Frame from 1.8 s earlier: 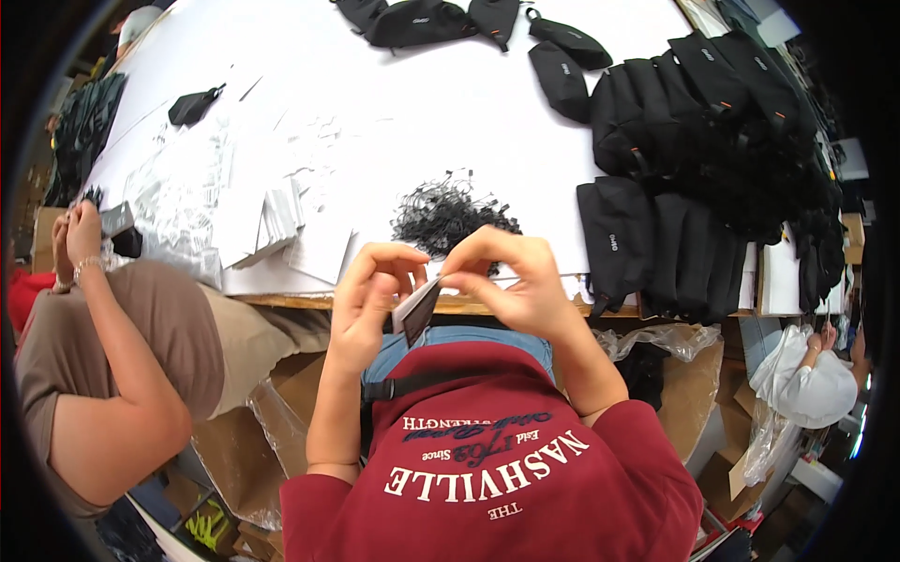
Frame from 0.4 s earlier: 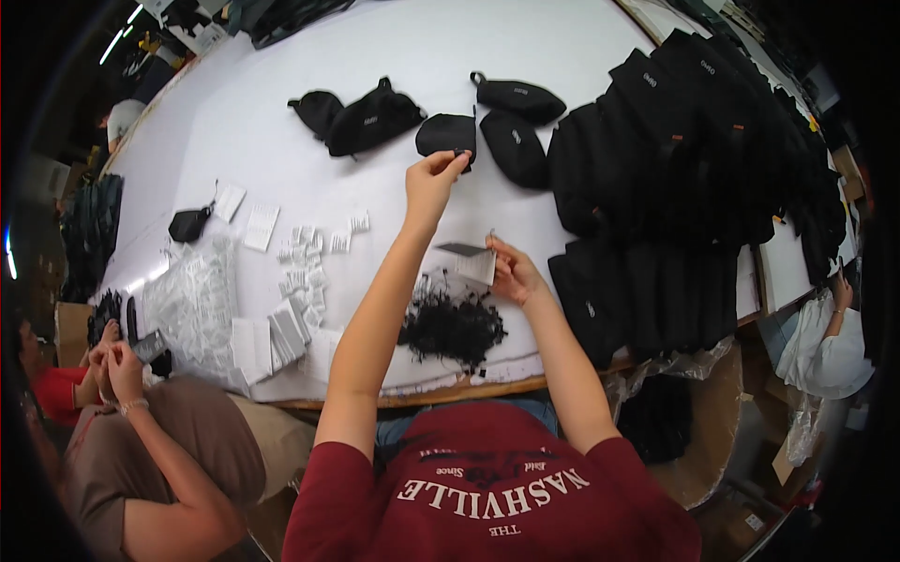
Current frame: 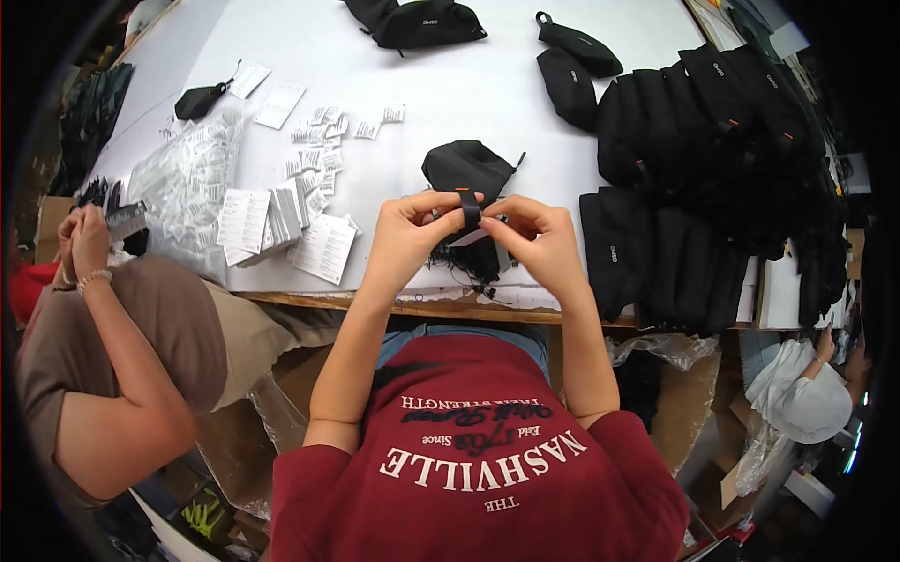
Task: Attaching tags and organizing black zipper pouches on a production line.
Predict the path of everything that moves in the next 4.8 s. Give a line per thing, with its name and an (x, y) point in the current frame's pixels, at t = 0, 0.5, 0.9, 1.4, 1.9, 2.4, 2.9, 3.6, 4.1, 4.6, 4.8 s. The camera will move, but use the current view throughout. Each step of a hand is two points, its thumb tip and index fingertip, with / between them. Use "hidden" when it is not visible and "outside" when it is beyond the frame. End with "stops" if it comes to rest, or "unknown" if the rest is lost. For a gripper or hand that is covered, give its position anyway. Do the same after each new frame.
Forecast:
black zipper pouch: (467, 170) (433, 254) (422, 303) (452, 303) (454, 297) (475, 297) (484, 262) (466, 340) (457, 339) (420, 335) (415, 353)
black hang tag with string: (481, 244) (478, 268) (492, 251) (493, 255) (492, 268) (512, 304) (530, 339) hidden hidden (538, 358) (557, 345)
left hand: (464, 212)/(472, 197) (429, 244)/(429, 236) (475, 291)/(472, 290) (489, 300)/(482, 300) (491, 298)/(486, 296) (497, 303)/(491, 300) (496, 366)/(492, 362) (438, 303)/(449, 292) (434, 322)/(446, 302) (391, 334)/(383, 320) (391, 369)/(380, 356)
right hand: (488, 225)/(489, 220) (521, 249)/(522, 240) (519, 263)/(519, 243) (506, 271)/(519, 257) (497, 275)/(512, 269) (509, 277)/(518, 261) (504, 243)/(498, 264) (485, 292)/(502, 291) (471, 299)/(485, 298) (518, 380)/(514, 319) (550, 354)/(559, 338)

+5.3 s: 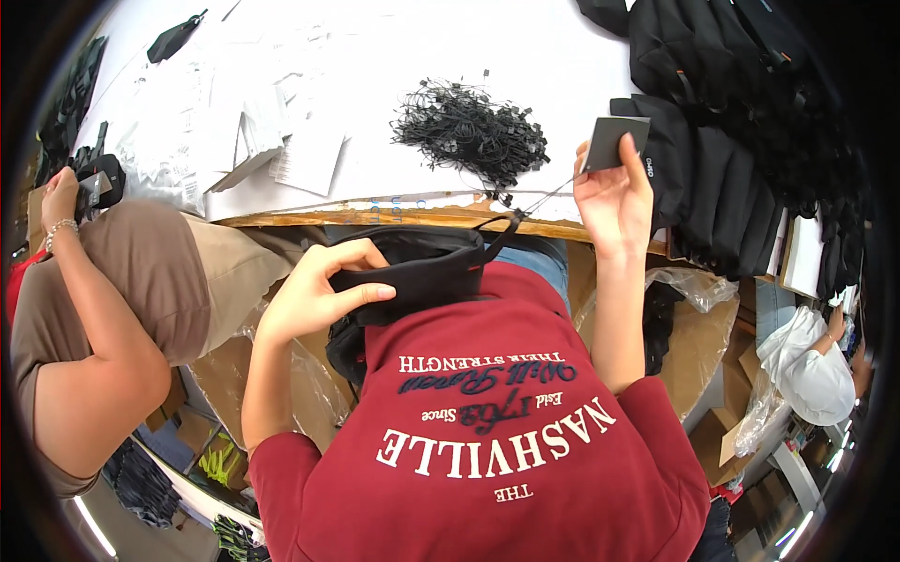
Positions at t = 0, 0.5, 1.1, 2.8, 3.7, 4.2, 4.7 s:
black zipper pouch: (416, 267) (420, 268) (463, 247) (428, 194) (408, 221) (374, 198) (413, 164)
black hang tag with string: (616, 143) (530, 161) (468, 188) hidden hidden hidden hidden
left hand: (391, 292)/(380, 278) (403, 295)/(389, 283) (441, 261)/(440, 239) (347, 144)/(358, 125) (358, 90)/(388, 86) (289, 74)/(313, 80) (322, 113)/(347, 110)
right hand: (625, 142)/(612, 133) (543, 157)/(508, 179) (485, 196)/(524, 212) (530, 222)/(533, 225) (475, 237)/(475, 226) (460, 292)/(456, 281) (477, 256)/(439, 216)

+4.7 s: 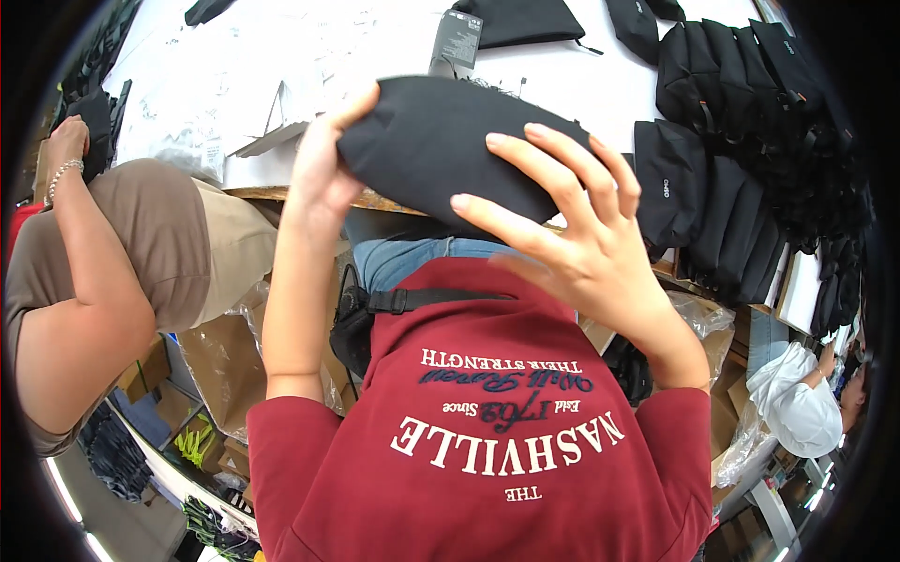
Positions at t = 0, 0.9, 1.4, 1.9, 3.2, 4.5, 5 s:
black zipper pouch: (457, 150) (689, 222) (765, 280) (774, 264) hidden hidden hidden
black zipper pouch: (520, 20) (520, 20) (520, 20) (520, 20) (510, 91) (483, 104) (487, 106)
black hang tag with string: (456, 44) (456, 44) (453, 39) (416, 19) (586, 36) (563, 94) (574, 93)
left hand: (369, 91)/(392, 93) (466, 130)/(483, 113) (464, 55)/(440, 19) (411, 12)/(400, 3) (530, 131)/(525, 116) (528, 149)/(529, 145) (527, 164)/(526, 152)
right hand: (510, 245)/(486, 197) (729, 271)/(736, 257) (749, 307)/(769, 289) (779, 271)/(790, 264) (603, 73)/(565, 77) (555, 143)/(548, 125) (573, 144)/(562, 129)

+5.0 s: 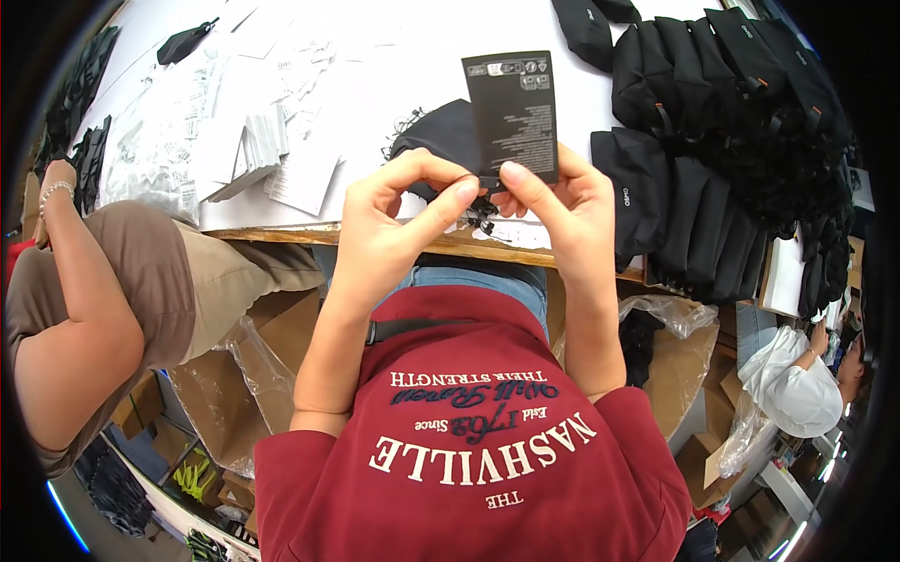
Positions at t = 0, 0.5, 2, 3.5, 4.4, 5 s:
black zipper pouch: (436, 138) (488, 166) (458, 305) (444, 245) (459, 249) (451, 243)
black hang tag with string: (512, 118) (607, 31) (594, 149) (596, 137) hidden hidden
left hand: (468, 197)/(468, 184) (488, 141)/(528, 135) (431, 323)/(423, 310) (433, 279)/(426, 264) (441, 273)/(449, 260) (433, 122)/(431, 101)
right hand: (510, 173)/(500, 158) (593, 80)/(574, 61) (608, 160)/(582, 174) (589, 149)/(588, 169) (488, 265)/(490, 252) (502, 288)/(514, 277)

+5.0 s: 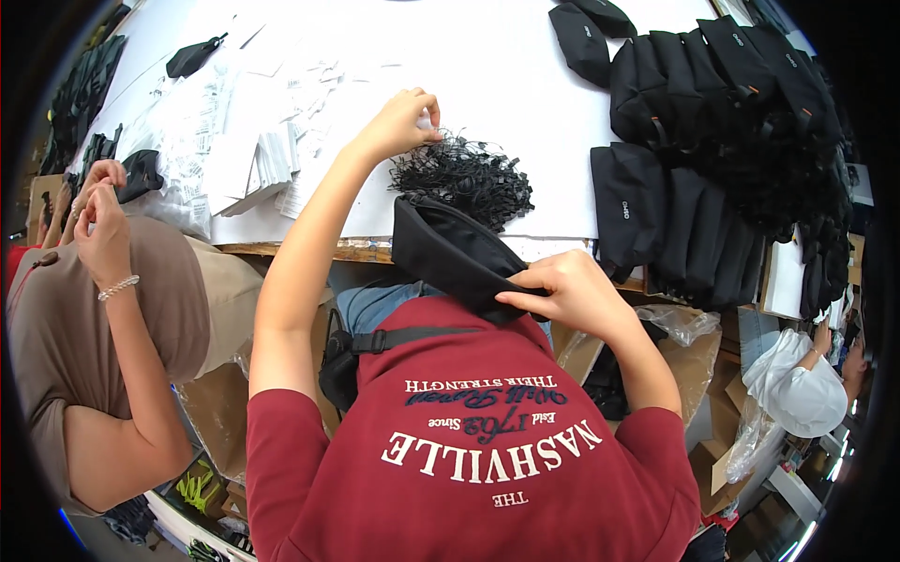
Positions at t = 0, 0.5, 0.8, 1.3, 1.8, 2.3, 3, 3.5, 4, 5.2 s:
black zipper pouch: (457, 259) (456, 264) (456, 264) (458, 261) (456, 207) (429, 232) (415, 224) (407, 216) (452, 234) (787, 287)
left hand: (438, 141)/(436, 121) (435, 147)/(434, 121) (438, 131)/(437, 116) (425, 97)/(419, 91) (404, 178)/(389, 118) (388, 168)/(396, 141) (377, 139)/(402, 127) (370, 129)/(393, 115) (374, 187)/(412, 188) (523, 242)/(545, 217)
right hand: (508, 301)/(519, 290) (510, 309)/(516, 297) (508, 311)/(514, 299) (515, 307)/(517, 293) (520, 271)/(521, 253) (529, 261)/(527, 263) (483, 296)/(473, 285) (476, 302)/(467, 292) (519, 259)/(478, 218) (765, 309)/(785, 310)

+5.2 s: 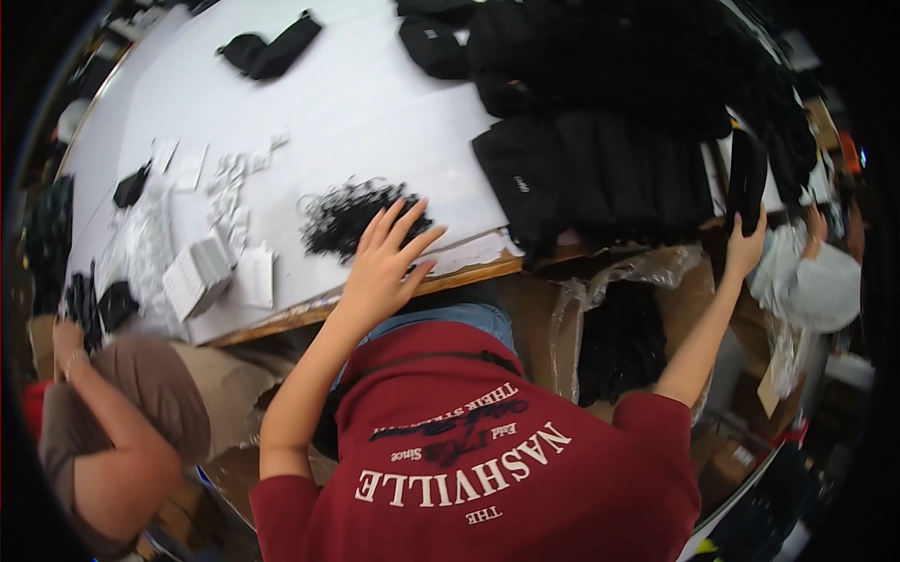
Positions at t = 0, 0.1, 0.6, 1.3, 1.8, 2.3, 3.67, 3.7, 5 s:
black zipper pouch: (747, 176) (718, 180) (698, 179) hidden hidden hidden hidden hidden hidden
pile of black tag strings: (354, 219) (344, 226) (304, 230) (294, 233) stops
black zipper pouch with white logo: (520, 180) (520, 180) (520, 180) (520, 180) (520, 180) (520, 180) (421, 199) (416, 201) (389, 185)
black zipper pouch: hidden hidden hidden hidden hidden hidden (514, 170) (512, 170) (428, 216)
left hand: (431, 261)/(439, 229) (433, 239)/(441, 207) (311, 226)/(305, 210) (417, 471)/(422, 467) (426, 483)/(431, 478) (391, 475)/(398, 469) (428, 206)/(412, 191) (422, 206)/(406, 192) (436, 201)/(413, 160)
right hand: (734, 210)/(756, 199) (718, 211)/(733, 187) (700, 221)/(705, 184) (651, 146)/(654, 114) (676, 145)/(675, 117) (703, 197)/(707, 178) (510, 192)/(521, 141) (513, 193)/(520, 143) (540, 217)/(550, 164)

